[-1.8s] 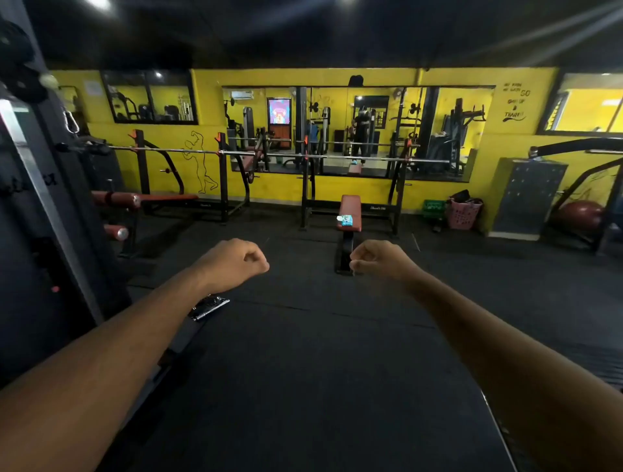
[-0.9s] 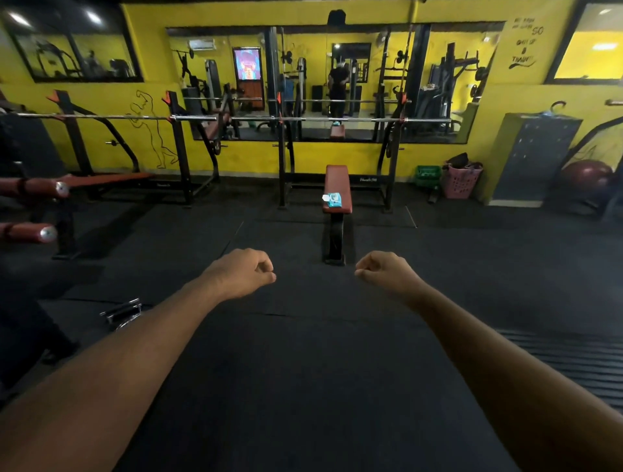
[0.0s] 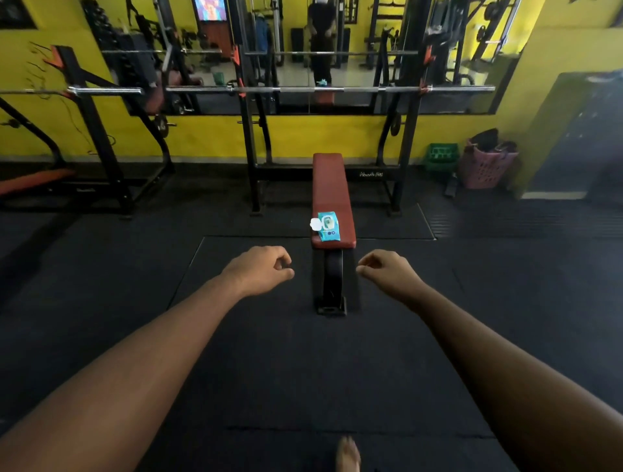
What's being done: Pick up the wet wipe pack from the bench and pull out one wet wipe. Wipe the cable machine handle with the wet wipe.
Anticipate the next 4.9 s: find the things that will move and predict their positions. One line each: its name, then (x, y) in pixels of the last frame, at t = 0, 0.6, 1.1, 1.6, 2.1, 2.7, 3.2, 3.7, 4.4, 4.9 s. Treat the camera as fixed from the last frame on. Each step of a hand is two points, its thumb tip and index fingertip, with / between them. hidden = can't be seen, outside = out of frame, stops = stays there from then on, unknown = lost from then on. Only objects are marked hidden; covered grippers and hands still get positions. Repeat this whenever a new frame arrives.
blue wet wipe pack: (329, 226) (329, 226) (327, 217) (328, 226) (328, 224) (329, 179) hidden hidden hidden hidden
white wet wipe: hidden hidden hidden (328, 223) (334, 210) (320, 166) (245, 182) (137, 357) hidden hidden
left hand: (295, 269)/(291, 262) (311, 195)/(310, 194) (317, 211)/(320, 205) (325, 227)/(329, 217) (325, 225)/(327, 218) (305, 179)/(303, 176) (234, 205)/(220, 203) (122, 471)/outside unknown
right hand: (358, 268)/(359, 267) (331, 201)/(333, 202) (329, 215)/(335, 213) (330, 222)/(331, 224) (338, 210)/(335, 212) (318, 165)/(316, 166) (243, 183)/(234, 176) (89, 373)/(82, 375) unknown

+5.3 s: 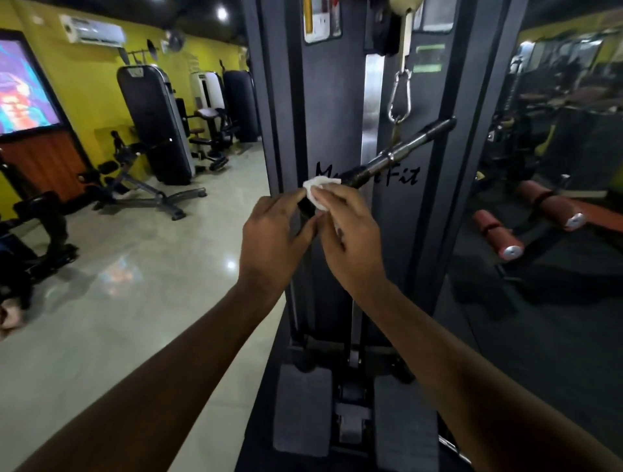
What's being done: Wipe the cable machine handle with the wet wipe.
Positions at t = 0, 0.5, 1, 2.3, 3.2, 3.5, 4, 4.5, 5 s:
white wet wipe: (320, 190) (322, 183) (321, 178) (310, 191) (318, 177) (329, 178) (326, 174) (350, 196) (338, 204)
straight cable bar handle with black grips: (387, 158) (402, 172) (424, 167) (435, 174) (428, 170) (432, 172) (433, 173) (437, 172) (442, 177)
left hand: (314, 220)/(302, 194) (297, 215)/(285, 195) (299, 213)/(292, 194) (295, 206)/(293, 187) (302, 211)/(299, 195) (302, 209)/(299, 193) (303, 210)/(300, 190) stops
right hand: (328, 212)/(322, 190) (310, 203)/(304, 194) (325, 188)/(317, 179) (313, 200)/(313, 195) (320, 178)/(312, 189) (335, 173)/(324, 184) (339, 171)/(325, 174) (339, 194)/(336, 187) (328, 204)/(322, 198)

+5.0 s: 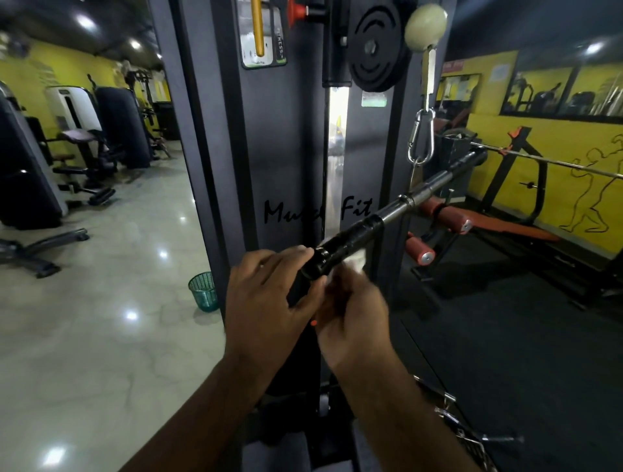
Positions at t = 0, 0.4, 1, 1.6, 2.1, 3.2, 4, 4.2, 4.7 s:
white wet wipe: (354, 262) (326, 242) (344, 218) (434, 204) (453, 186) (438, 188) (446, 202) (437, 198) (416, 190)
straight cable bar handle with black grips: (409, 202) (401, 198) (398, 197) (405, 197) (372, 205) (372, 208) (375, 209) (372, 208) (370, 207)
left hand: (319, 276)/(301, 245) (319, 277)/(298, 248) (315, 281)/(298, 251) (364, 222)/(367, 203) (433, 208)/(422, 185) (418, 205)/(413, 195) (412, 209)/(412, 192) (412, 210)/(411, 194) (410, 208)/(409, 197)
right hand: (341, 262)/(329, 254) (327, 270)/(320, 249) (370, 234)/(354, 209) (445, 206)/(442, 196) (466, 199)/(459, 183) (451, 201)/(439, 187) (438, 206)/(446, 199) (436, 207)/(439, 199) (424, 190)/(410, 189)

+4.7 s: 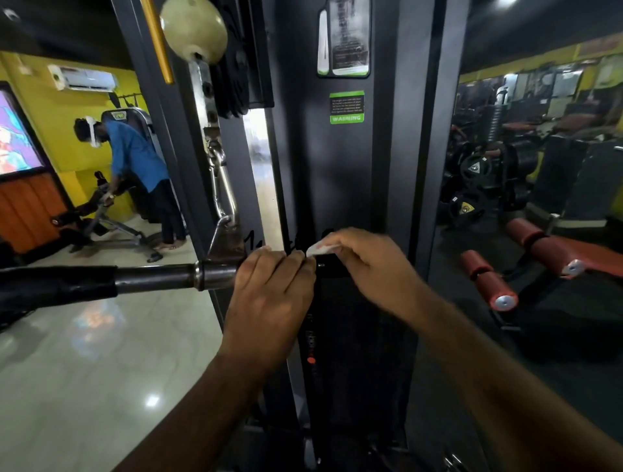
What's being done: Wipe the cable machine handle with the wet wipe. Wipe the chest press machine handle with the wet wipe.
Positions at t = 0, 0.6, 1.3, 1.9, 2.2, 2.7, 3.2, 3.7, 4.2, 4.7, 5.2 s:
white wet wipe: (323, 249) (374, 256) (374, 281) (385, 267) (365, 258) (336, 252) (393, 287) (299, 366) outside outside outside
straight cable bar handle with black grips: (219, 274) (227, 271) (228, 277) (228, 270) (226, 274) (225, 273) (228, 270) (276, 257) (188, 277) hidden hidden
left hand: (299, 277)/(304, 260) (309, 274)/(309, 256) (318, 275)/(313, 256) (314, 283)/(314, 255) (311, 285)/(313, 252) (308, 281)/(309, 258) (310, 273)/(310, 256) (303, 305)/(305, 287) outside unknown
right hand: (334, 250)/(316, 247) (370, 244)/(363, 258) (376, 276)/(382, 266) (374, 271)/(375, 257) (365, 271)/(364, 262) (363, 269)/(351, 249) (408, 292)/(396, 294) (296, 339)/(288, 341) outside outside outside

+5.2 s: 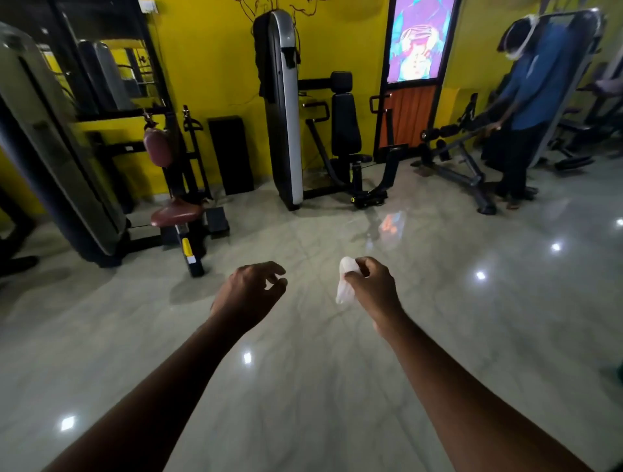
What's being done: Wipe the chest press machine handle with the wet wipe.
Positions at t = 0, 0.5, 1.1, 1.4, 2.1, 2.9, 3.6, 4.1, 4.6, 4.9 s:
white wet wipe: (347, 279) (337, 189) (347, 137) (340, 128) (334, 113) (320, 115) (320, 120) (321, 127) (320, 122) (321, 120)
left hand: (285, 282)/(285, 274) (304, 179)/(303, 177) (323, 135)/(322, 135) (322, 127)/(321, 128) (323, 112)/(322, 112) (316, 120)/(314, 119) stops
right hand: (349, 274)/(349, 270) (339, 182)/(338, 181) (346, 134)/(346, 133) (340, 126)/(340, 127) (335, 109)/(334, 111) (320, 116)/(320, 119) (320, 122)/(320, 121) (320, 127)/(320, 126) (319, 122)/(319, 123) (320, 121)/(319, 122)

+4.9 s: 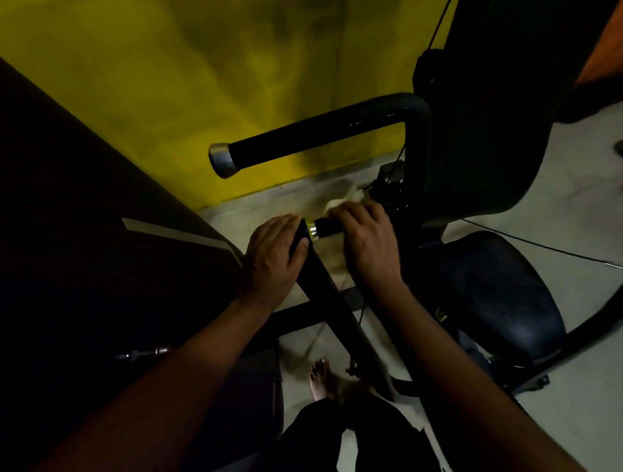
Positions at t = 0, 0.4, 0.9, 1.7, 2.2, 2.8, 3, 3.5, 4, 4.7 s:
white wet wipe: (344, 201) (342, 192) (349, 199) (365, 228) (373, 208) (364, 222) (361, 226) (354, 237) (377, 226) (382, 196)
left hand: (301, 238)/(293, 218) (303, 238)/(294, 218) (302, 239)/(294, 217) (304, 237)/(296, 215) (306, 238)/(298, 215) (311, 236)/(307, 216) (317, 235)/(314, 215) (332, 231)/(325, 213) (333, 228)/(328, 211) (333, 227)/(330, 211)
right hand: (336, 226)/(331, 213) (343, 210)/(336, 202) (361, 222)/(349, 203) (355, 228)/(359, 213) (358, 222)/(361, 218) (370, 210)/(363, 198) (368, 207)/(361, 196) (361, 229)/(361, 227) (390, 213)/(387, 200) (380, 218)/(379, 199)

